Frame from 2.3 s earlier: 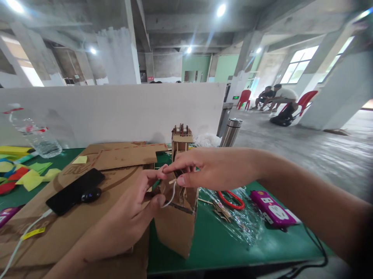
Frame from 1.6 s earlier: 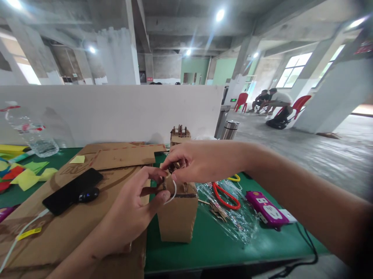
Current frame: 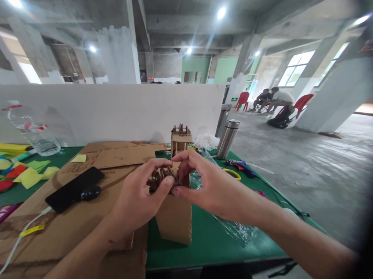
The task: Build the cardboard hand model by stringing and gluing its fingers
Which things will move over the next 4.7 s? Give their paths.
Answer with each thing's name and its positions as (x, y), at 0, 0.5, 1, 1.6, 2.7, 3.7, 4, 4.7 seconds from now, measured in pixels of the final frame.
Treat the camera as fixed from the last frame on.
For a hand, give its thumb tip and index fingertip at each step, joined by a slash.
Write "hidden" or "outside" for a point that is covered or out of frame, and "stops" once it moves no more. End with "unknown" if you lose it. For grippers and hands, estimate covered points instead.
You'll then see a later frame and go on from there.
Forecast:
cardboard hand model with box base: (174, 207) (181, 205) (177, 206) (173, 207) (181, 205) stops
white string: (176, 193) (177, 193) hidden hidden hidden hidden hidden (163, 204)
left hand: (167, 177)/(171, 166) (173, 184)/(182, 175) (173, 188)/(186, 178) (175, 187)/(190, 178) (176, 190)/(184, 177) (173, 192)/(176, 175) (174, 191)/(175, 174) (150, 212)/(150, 219)
right hand: (174, 189)/(171, 169) (186, 188)/(184, 169) (187, 190)/(186, 171) (191, 191)/(191, 174) (192, 190)/(195, 187) (187, 195)/(182, 179) (185, 192)/(178, 176) (186, 190)/(183, 177)

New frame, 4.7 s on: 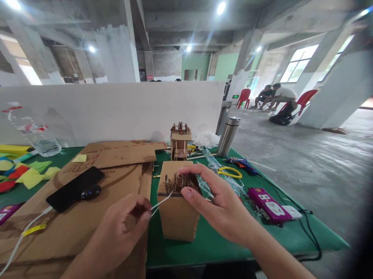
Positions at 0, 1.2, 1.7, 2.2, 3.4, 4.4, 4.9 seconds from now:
white string: (161, 202) hidden (151, 193) (151, 184) (163, 180) (167, 183) (167, 189)
right hand: (184, 188)/(180, 175) (199, 179)/(192, 177) (190, 192)/(185, 190) (175, 175)/(173, 176) (176, 186)/(168, 176) (185, 192)/(170, 178) (186, 193)/(177, 187)

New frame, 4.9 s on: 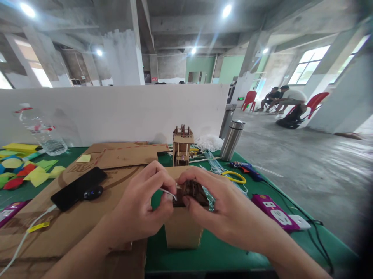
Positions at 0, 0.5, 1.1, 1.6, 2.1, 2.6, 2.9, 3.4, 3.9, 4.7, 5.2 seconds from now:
white string: (167, 193) (157, 195) (166, 189) (176, 173) (169, 159) (168, 166) (165, 166) (174, 171) (188, 206) (190, 220) (175, 194)
left hand: (167, 191)/(172, 197) (176, 198)/(172, 198) (156, 185)/(147, 194) (174, 166)/(171, 185) (169, 173)/(174, 157) (176, 201)/(178, 170) (172, 202)/(175, 171) (175, 200)/(182, 177) (176, 211)/(189, 216) (174, 225)/(186, 237) (164, 204)/(167, 207)
right hand: (187, 199)/(177, 192) (186, 200)/(177, 190) (187, 197)/(179, 187) (187, 196)/(178, 183) (188, 199)/(180, 182) (190, 202)/(180, 186) (191, 204)/(178, 190) (183, 201)/(173, 181) (188, 201)/(178, 184) (194, 207)/(179, 186) (190, 204)/(179, 182)

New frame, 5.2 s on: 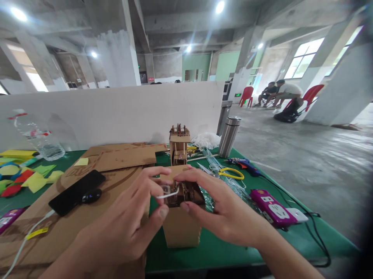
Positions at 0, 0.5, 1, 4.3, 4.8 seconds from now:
cardboard hand model with box base: (182, 210) (182, 209) (179, 205) (170, 222) (170, 223)
white string: (169, 195) (175, 209) (176, 204) (168, 198) (170, 201)
left hand: (158, 205)/(161, 208) (157, 225)/(171, 231) (168, 223)/(172, 236) unknown
right hand: (185, 204)/(172, 183) (184, 202)/(174, 182) (193, 201)/(181, 173) (183, 243)/(189, 182) (171, 238)/(175, 188)

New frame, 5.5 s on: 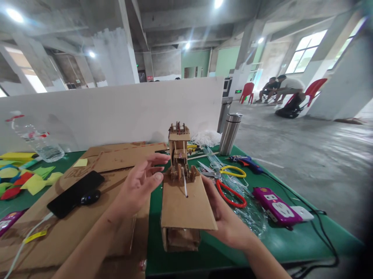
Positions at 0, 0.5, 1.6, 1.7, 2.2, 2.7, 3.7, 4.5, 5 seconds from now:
left hand: (161, 171)/(167, 159) (173, 177)/(179, 166) (173, 178)/(174, 169) (172, 176)/(173, 169) (172, 174)/(170, 170) (173, 176)/(172, 170) (178, 174)/(182, 169) (177, 179)/(181, 163) (177, 180)/(180, 164)
right hand: (192, 218)/(191, 174) (194, 179)/(189, 167) (192, 178)/(186, 168) (192, 178)/(186, 167) (192, 178)/(188, 166) (193, 179)/(187, 166) (193, 182)/(186, 165) (195, 182)/(182, 166) (194, 181)/(184, 163)

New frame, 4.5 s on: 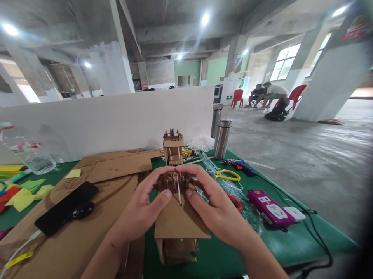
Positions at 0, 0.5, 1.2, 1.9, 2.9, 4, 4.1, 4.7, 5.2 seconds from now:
left hand: (171, 187)/(175, 170) (171, 187)/(174, 171) (169, 188)/(172, 170) (166, 190)/(171, 175) stops
right hand: (189, 189)/(176, 173) (188, 188)/(178, 170) (181, 183)/(177, 172) (190, 185)/(179, 182) (193, 189)/(179, 173) (196, 189)/(180, 181) (198, 191)/(182, 185) (197, 190)/(180, 183) (182, 187)/(176, 176)

